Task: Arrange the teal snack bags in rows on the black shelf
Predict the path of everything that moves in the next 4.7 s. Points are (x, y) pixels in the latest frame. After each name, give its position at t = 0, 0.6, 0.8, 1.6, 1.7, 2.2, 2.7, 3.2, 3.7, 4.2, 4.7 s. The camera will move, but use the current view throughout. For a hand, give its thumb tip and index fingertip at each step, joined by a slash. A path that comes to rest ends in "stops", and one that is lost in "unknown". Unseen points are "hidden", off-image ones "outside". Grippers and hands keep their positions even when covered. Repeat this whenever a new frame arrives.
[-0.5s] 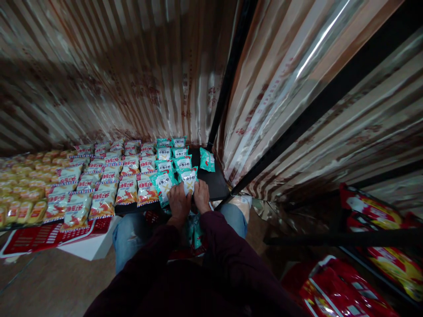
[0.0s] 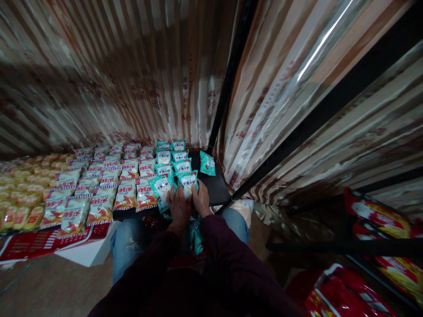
left hand: (189, 197)/(182, 186) (187, 196)/(183, 186) (187, 196)/(183, 186) (186, 195)/(182, 184) (187, 195)/(182, 185) (188, 199)/(182, 187) (186, 203)/(181, 191) (174, 204)/(168, 194) (171, 202)/(169, 189) (169, 201)/(167, 188) (167, 199)/(168, 185)
right hand: (194, 185)/(195, 180) (192, 184)/(194, 179) (192, 184)/(194, 179) (190, 183)/(192, 178) (190, 183)/(192, 178) (190, 187)/(195, 178) (192, 193)/(198, 183) (188, 199)/(190, 187) (185, 193)/(192, 180) (168, 206)/(167, 192) (164, 199)/(166, 187)

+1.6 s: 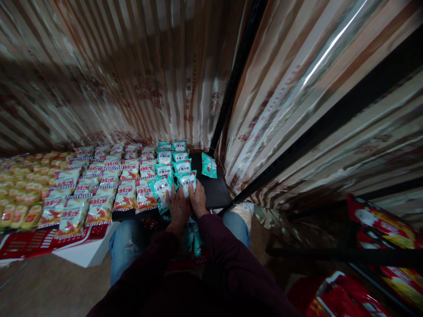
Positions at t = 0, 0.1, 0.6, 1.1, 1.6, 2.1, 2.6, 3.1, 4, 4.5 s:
left hand: (187, 197)/(184, 186) (188, 198)/(183, 187) (189, 202)/(184, 189) (187, 206)/(182, 193) (175, 207)/(168, 196) (171, 204)/(170, 191) (169, 203)/(168, 190) (167, 201)/(169, 187) (166, 197)/(167, 184) (165, 201)/(167, 187)
right hand: (191, 185)/(194, 180) (191, 185)/(194, 180) (191, 189)/(196, 181) (194, 196)/(199, 186) (189, 202)/(191, 190) (186, 195)/(193, 183) (168, 208)/(168, 194) (165, 201)/(166, 189) (158, 200)/(159, 186) (159, 202)/(160, 189)

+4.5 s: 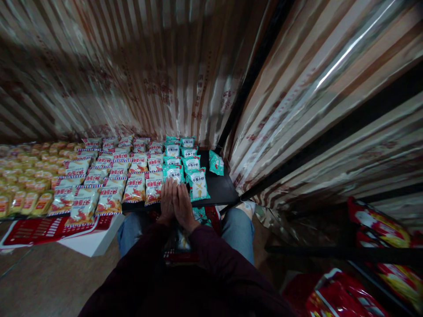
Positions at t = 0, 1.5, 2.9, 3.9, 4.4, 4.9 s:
left hand: (174, 195)/(177, 182) (187, 242)/(186, 245) (191, 236)/(189, 231) (184, 228)/(182, 227) (188, 231)/(183, 230) (179, 224)/(182, 230)
right hand: (168, 196)/(170, 183) (198, 228)/(204, 221) unknown

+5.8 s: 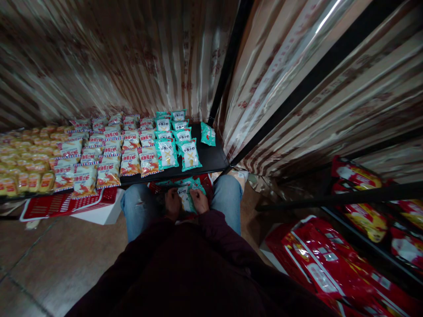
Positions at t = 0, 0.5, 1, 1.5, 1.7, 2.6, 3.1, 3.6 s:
left hand: (175, 193)/(177, 190) (181, 190)/(183, 188) (188, 192)/(185, 192) (191, 198)/(188, 194) (189, 198)/(186, 194) (184, 195)/(183, 192) stops
right hand: (191, 189)/(193, 196) (190, 188)/(191, 194) (190, 189)/(190, 193) (190, 189)/(192, 193) (189, 188)/(192, 190) (191, 189)/(190, 189) (192, 191)/(190, 188) (190, 193)/(190, 194)

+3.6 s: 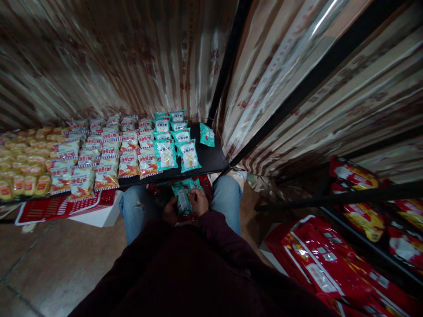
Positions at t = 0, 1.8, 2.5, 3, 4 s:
teal snack bag: (182, 199) hidden (185, 196) (188, 194) (202, 180)

